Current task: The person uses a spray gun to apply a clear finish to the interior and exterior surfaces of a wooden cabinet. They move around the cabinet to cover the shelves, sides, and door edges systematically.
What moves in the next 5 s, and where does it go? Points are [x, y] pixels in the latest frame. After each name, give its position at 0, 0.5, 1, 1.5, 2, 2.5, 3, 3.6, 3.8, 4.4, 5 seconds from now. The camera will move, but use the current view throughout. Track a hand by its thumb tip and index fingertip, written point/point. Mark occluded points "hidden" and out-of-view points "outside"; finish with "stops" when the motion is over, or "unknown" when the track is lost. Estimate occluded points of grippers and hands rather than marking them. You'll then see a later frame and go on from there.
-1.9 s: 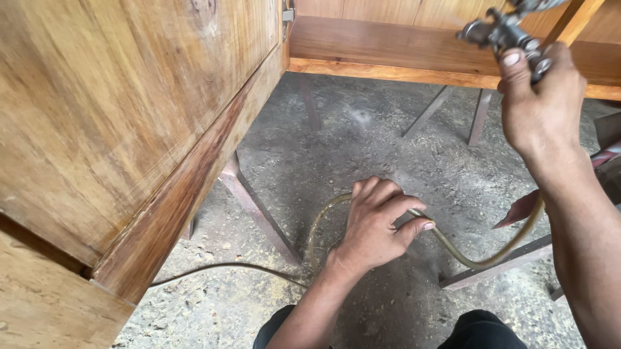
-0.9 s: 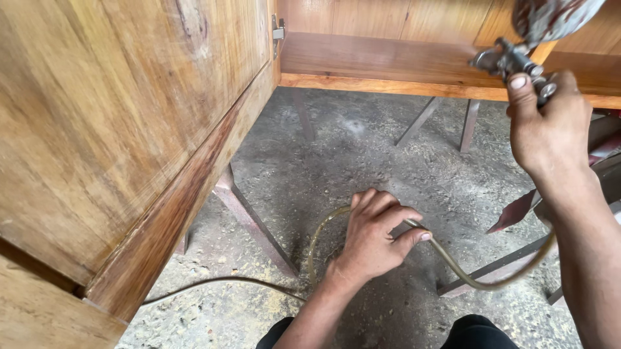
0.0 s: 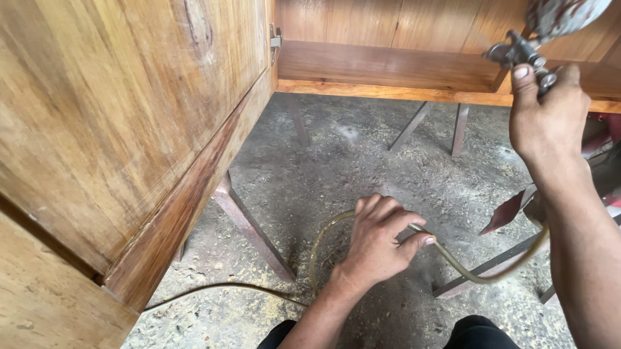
metal spray gun with paint cup: [524, 50] [530, 64] [528, 73] [436, 91] [449, 96] [479, 103] [475, 71] outside outside outside hidden
translucent yellowish air hose: [425, 235] [436, 240] [423, 237] [383, 229] [394, 239] [398, 237] [416, 246] [437, 246] [443, 246] [526, 234] hidden
left hand: [433, 243]/[421, 226] [440, 248]/[429, 229] [429, 243]/[417, 226] [391, 233]/[380, 218] [402, 242]/[390, 225] [407, 245]/[395, 224] [425, 257]/[412, 233] [448, 258]/[435, 235] [454, 261]/[443, 237] [527, 238]/[510, 229] unknown
right hand: [520, 67]/[543, 88] [525, 87]/[548, 105] [519, 92]/[535, 116] [430, 116]/[425, 124] [441, 128]/[442, 132] [482, 143]/[464, 138] [494, 106]/[473, 110] outside outside outside unknown

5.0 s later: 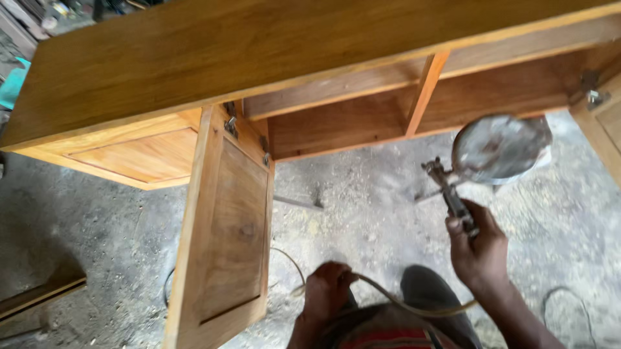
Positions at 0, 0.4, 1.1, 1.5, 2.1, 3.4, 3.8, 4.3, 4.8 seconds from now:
metal spray gun with paint cup: [456, 182] [532, 175] [529, 114] [562, 105] [554, 139] [616, 120] [508, 140] [605, 106] [533, 140]
translucent yellowish air hose: [363, 278] [365, 270] [456, 234] [476, 224] [484, 224] [488, 222] [470, 222] [485, 217] [466, 219]
left hand: [354, 279]/[347, 274] [357, 268]/[350, 259] [448, 233]/[440, 225] [471, 223]/[460, 214] [482, 222]/[469, 215] [483, 219]/[471, 215] [467, 219]/[459, 213] [482, 216]/[468, 214] [463, 216]/[455, 210]
right hand: [449, 219]/[462, 201] [525, 205]/[505, 202] [550, 139]/[526, 140] [600, 119]/[551, 134] [570, 142]/[545, 167] [617, 132]/[608, 151] [523, 154]/[520, 168] [601, 121]/[607, 139] [545, 153]/[540, 164]

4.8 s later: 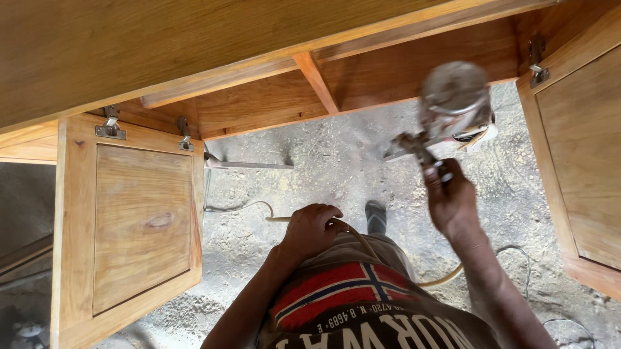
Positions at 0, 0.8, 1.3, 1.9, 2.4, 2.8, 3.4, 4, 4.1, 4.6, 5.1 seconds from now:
metal spray gun with paint cup: [427, 145] [497, 79] [504, 113] [501, 119] [371, 147] [254, 170] [203, 154] [277, 203] [280, 212] [318, 203] [290, 192]
translucent yellowish air hose: [347, 227] [354, 218] [352, 223] [343, 228] [276, 246] [217, 262] [204, 262] [232, 259] [238, 259] [309, 320] [308, 312]
left hand: [344, 224]/[340, 217] [349, 221]/[339, 219] [351, 224]/[341, 219] [342, 229]/[333, 224] [276, 246]/[269, 239] [215, 260]/[211, 255] [203, 261]/[200, 253] [230, 261]/[231, 248] [236, 256]/[236, 242] [274, 271]/[271, 255] [267, 296]/[250, 274]
right hand: [428, 166]/[435, 169] [477, 99]/[490, 110] [491, 136]/[495, 148] [489, 141]/[488, 148] [365, 173]/[376, 174] [251, 191]/[269, 192] [201, 170]/[223, 174] [269, 225]/[279, 215] [275, 237]/[278, 219] [315, 238]/[313, 224] [295, 236]/[290, 219]

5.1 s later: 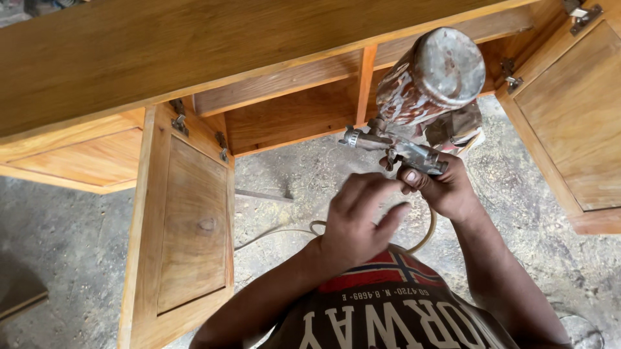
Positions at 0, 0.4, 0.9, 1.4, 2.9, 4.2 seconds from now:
metal spray gun with paint cup: [403, 141] [387, 146] [376, 152] [371, 157] [380, 176] [332, 182]
translucent yellowish air hose: [421, 242] [419, 236] [422, 241] [417, 248] [314, 235] [310, 209]
left hand: [409, 207]/[399, 186] [405, 185]/[416, 155] [411, 189]/[422, 166] [336, 205]/[331, 192] [312, 244]/[309, 229] [310, 209]/[304, 206]
right hand: [405, 177]/[398, 166] [407, 184]/[399, 177] [413, 192]/[403, 189] [384, 188]/[377, 167] [384, 197]/[378, 189] [338, 191]/[333, 185]

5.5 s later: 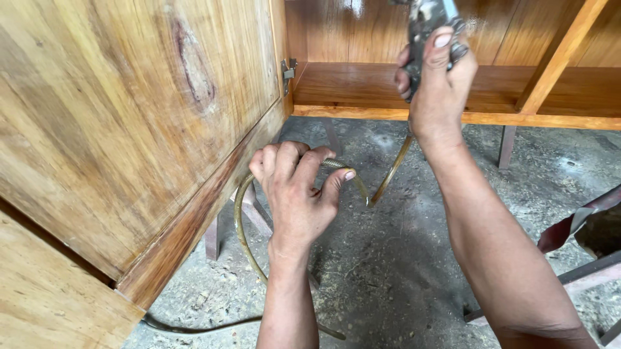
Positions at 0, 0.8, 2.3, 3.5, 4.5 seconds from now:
metal spray gun with paint cup: [429, 24] [605, 41] outside outside outside
translucent yellowish air hose: [344, 168] [403, 168] [471, 194] [567, 231] [579, 243]
left hand: [353, 172]/[333, 155] [415, 178]/[397, 153] [484, 209]/[466, 177] [562, 244]/[558, 222] [562, 250]/[563, 228]
right hand: [448, 37]/[425, 42] outside/[573, 59] outside outside outside

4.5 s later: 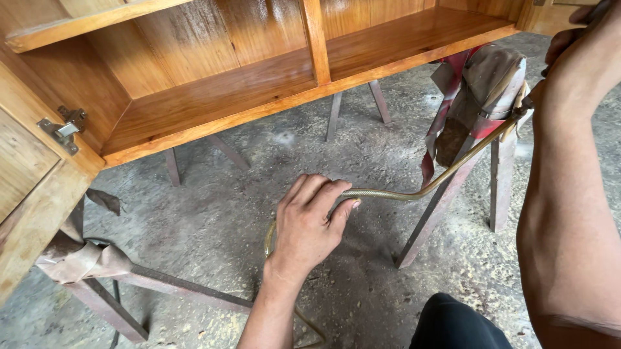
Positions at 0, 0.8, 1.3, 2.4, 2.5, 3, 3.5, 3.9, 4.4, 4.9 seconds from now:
metal spray gun with paint cup: [582, 34] [195, 66] [198, 25] [179, 24] [178, 30] outside hidden hidden hidden hidden
translucent yellowish air hose: [361, 193] [202, 218] [175, 207] [138, 204] [146, 205] [42, 233] hidden hidden hidden hidden
left hand: [354, 204]/[346, 186] [207, 224]/[186, 209] [181, 212]/[155, 199] [150, 207]/[118, 197] [158, 207]/[127, 197] [41, 240]/[16, 217] unknown
right hand: [620, 16]/[577, 32] [226, 93]/[219, 86] outside/[177, 11] outside/[157, 21] outside/[159, 27] outside unknown

